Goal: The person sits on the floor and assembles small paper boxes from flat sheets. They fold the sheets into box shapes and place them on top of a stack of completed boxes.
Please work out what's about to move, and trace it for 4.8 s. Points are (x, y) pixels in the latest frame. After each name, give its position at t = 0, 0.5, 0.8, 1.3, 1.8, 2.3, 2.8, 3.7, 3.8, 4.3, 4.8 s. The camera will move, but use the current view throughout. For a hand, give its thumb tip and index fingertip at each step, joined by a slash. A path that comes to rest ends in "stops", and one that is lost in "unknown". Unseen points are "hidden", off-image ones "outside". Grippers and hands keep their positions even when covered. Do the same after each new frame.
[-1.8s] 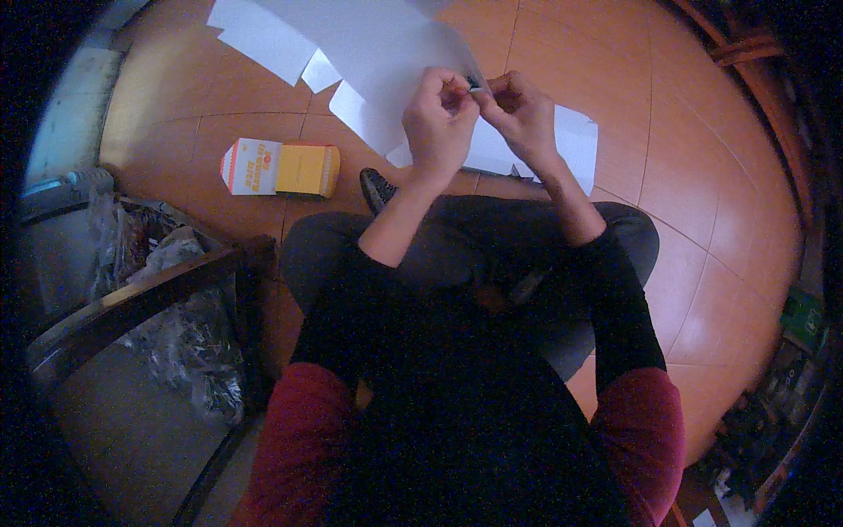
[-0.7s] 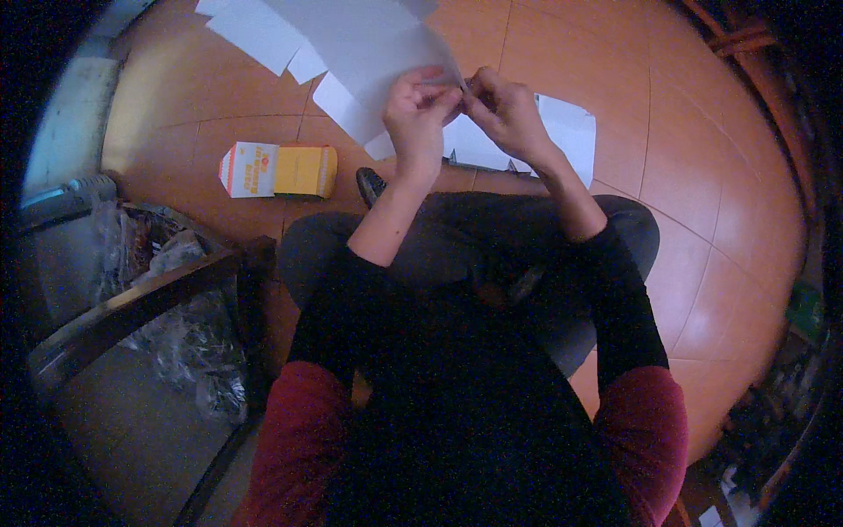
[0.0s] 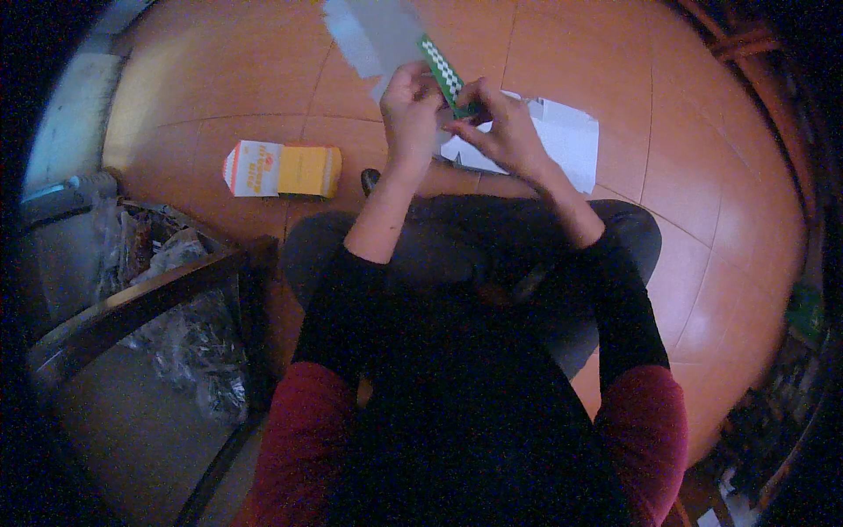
printed paper box blank: (402, 55) (465, 80) (446, 80) (439, 84) (445, 92) (453, 108) (468, 130) (471, 142) (477, 142) (463, 136) (429, 68)
left hand: (444, 82)/(433, 64) (495, 133)/(487, 118) (481, 108)/(471, 105) (477, 101)/(474, 98) (474, 100)/(475, 94) (408, 57)/(414, 49) (433, 69)/(426, 67) (463, 91)/(464, 89) (463, 91)/(464, 89) (455, 86)/(462, 82) (437, 76)/(434, 77)
right hand: (454, 125)/(468, 103) (503, 69)/(514, 74) (501, 73)/(506, 73) (486, 85)/(494, 84) (478, 100)/(489, 101) (473, 129)/(480, 88) (502, 79)/(504, 73) (480, 87)/(486, 87) (485, 85)/(489, 84) (463, 102)/(476, 76) (453, 118)/(467, 96)

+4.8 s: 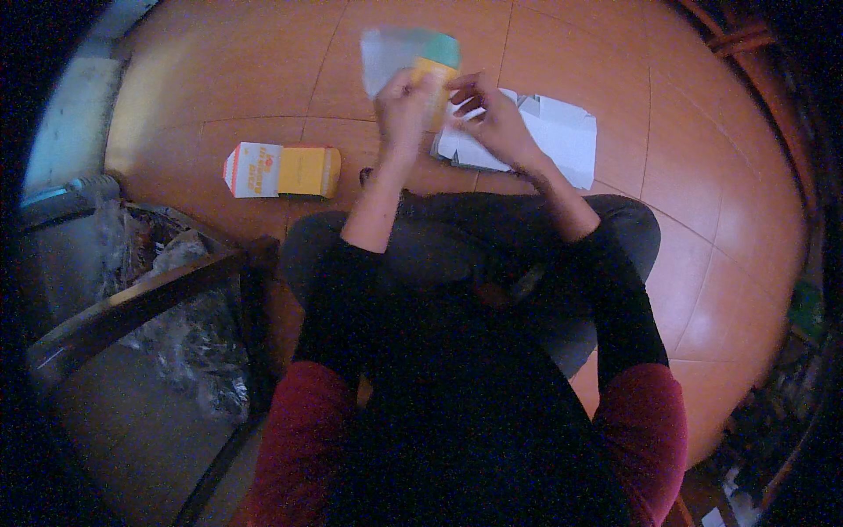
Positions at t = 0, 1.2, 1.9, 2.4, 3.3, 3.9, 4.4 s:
printed paper box blank: (421, 69) (416, 125) (459, 104) (462, 102) (428, 79) (425, 89) (411, 90)
left hand: (430, 77)/(428, 78) (486, 120)/(484, 117) (504, 147)/(491, 141) (500, 132)/(493, 134) (469, 103)/(470, 111) (477, 109)/(480, 107) (456, 88)/(468, 81)
right hand: (445, 119)/(459, 96) (493, 105)/(498, 104) (497, 124)/(503, 99) (497, 127)/(509, 98) (492, 100)/(497, 86) (491, 100)/(496, 90) (467, 116)/(477, 83)

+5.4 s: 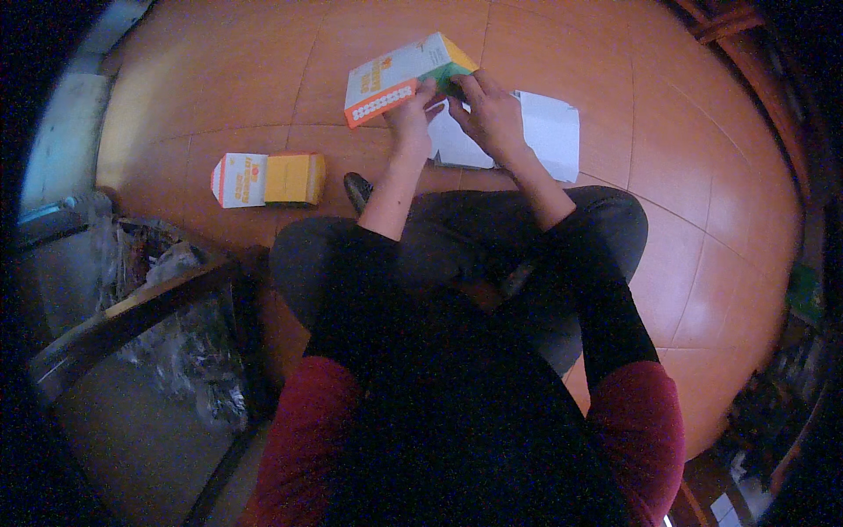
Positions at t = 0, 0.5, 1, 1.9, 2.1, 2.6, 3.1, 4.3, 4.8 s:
printed paper box blank: (411, 76) (405, 115) (407, 109) (408, 59) (429, 43) (471, 119) (476, 107) (416, 110) (266, 162)
left hand: (431, 82)/(423, 80) (433, 102)/(428, 93) (424, 89)/(425, 79) (414, 61)/(414, 55) (436, 60)/(436, 57) (468, 72)/(463, 79) (470, 73)/(471, 64) (354, 79)/(362, 80) (239, 156)/(227, 155)
right hand: (455, 100)/(459, 80) (467, 81)/(471, 80) (464, 95)/(475, 93) (469, 86)/(481, 57) (473, 77)/(471, 60) (488, 61)/(494, 66) (488, 65)/(497, 69) (412, 64)/(416, 55) (284, 148)/(293, 145)

